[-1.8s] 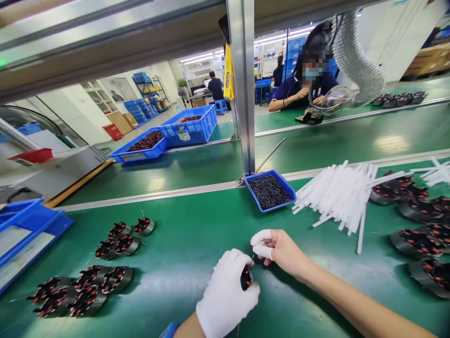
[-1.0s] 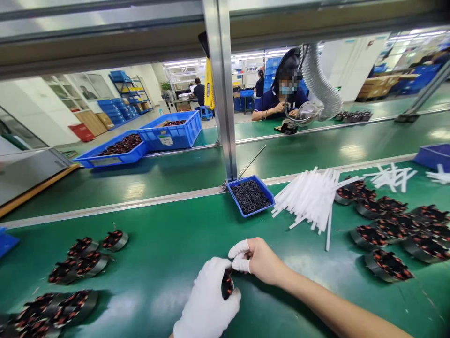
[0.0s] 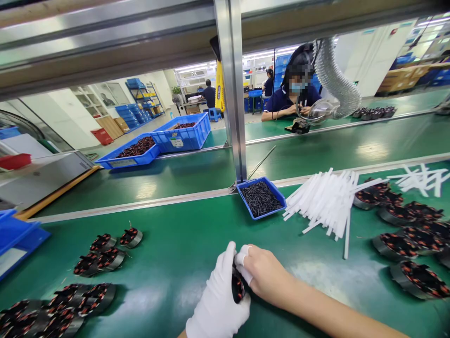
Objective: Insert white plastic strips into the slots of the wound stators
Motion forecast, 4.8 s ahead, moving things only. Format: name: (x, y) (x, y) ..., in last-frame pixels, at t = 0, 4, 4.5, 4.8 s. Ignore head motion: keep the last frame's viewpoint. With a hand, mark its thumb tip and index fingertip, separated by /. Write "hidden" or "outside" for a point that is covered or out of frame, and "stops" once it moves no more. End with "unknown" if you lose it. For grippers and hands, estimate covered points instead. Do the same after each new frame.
right hand: (249, 269)/(244, 273) (259, 195)/(260, 190) (258, 194)/(259, 190) (264, 191)/(265, 192)

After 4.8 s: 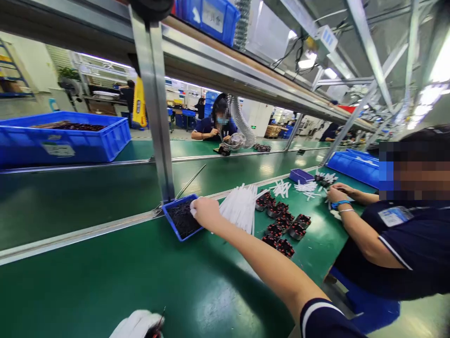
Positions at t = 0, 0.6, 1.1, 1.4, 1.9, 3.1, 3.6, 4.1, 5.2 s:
right hand: (193, 210)/(194, 211) (167, 298)/(173, 304) (169, 298)/(176, 302) (169, 303)/(172, 309) (171, 300)/(174, 306) (173, 304)/(165, 314) (150, 324)/outside (147, 328)/outside (188, 335)/(188, 332)

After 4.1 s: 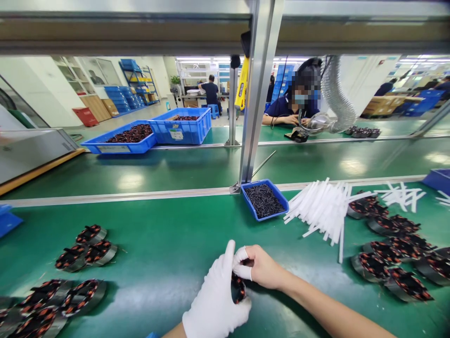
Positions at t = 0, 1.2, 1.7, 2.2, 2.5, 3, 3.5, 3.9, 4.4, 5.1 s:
copper-wound stator: (238, 288) (265, 298) hidden hidden hidden (352, 269) stops
copper-wound stator: (84, 297) (84, 297) (84, 306) (177, 295) (230, 289) (230, 282) stops
left hand: (240, 296)/(231, 244) outside/(235, 262) (93, 316)/(94, 301) unknown
right hand: (235, 271)/(233, 278) (268, 297)/(266, 294) unknown

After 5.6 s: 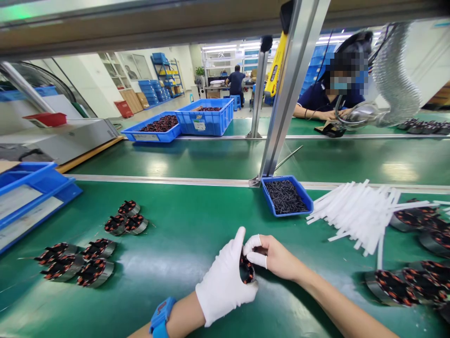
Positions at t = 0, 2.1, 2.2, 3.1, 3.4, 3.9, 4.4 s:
copper-wound stator: (246, 269) (370, 295) stops
copper-wound stator: (136, 223) hidden (261, 272) (249, 278) (251, 282) (254, 281) (256, 281)
right hand: (250, 257)/(249, 261) (282, 195)/(284, 191) (283, 194)/(285, 191) (287, 275)/(288, 287) (276, 270)/(274, 279) unknown

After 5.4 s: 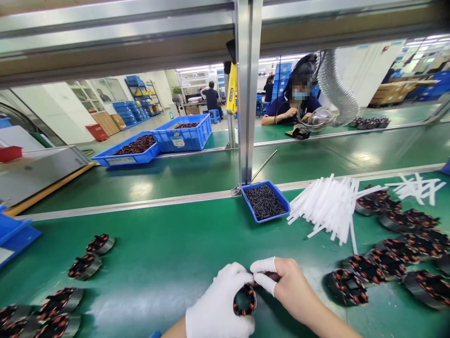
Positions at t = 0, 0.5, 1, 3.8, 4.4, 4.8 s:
copper-wound stator: hidden hidden hidden hidden outside (166, 304)
left hand: (245, 326)/(256, 298) (245, 326)/(256, 295) (245, 321)/(256, 286) (416, 282)/(412, 259) outside/(39, 326) (164, 319)/(165, 294)
right hand: (258, 276)/(249, 279) (264, 276)/(251, 269) (269, 272)/(254, 278) unknown

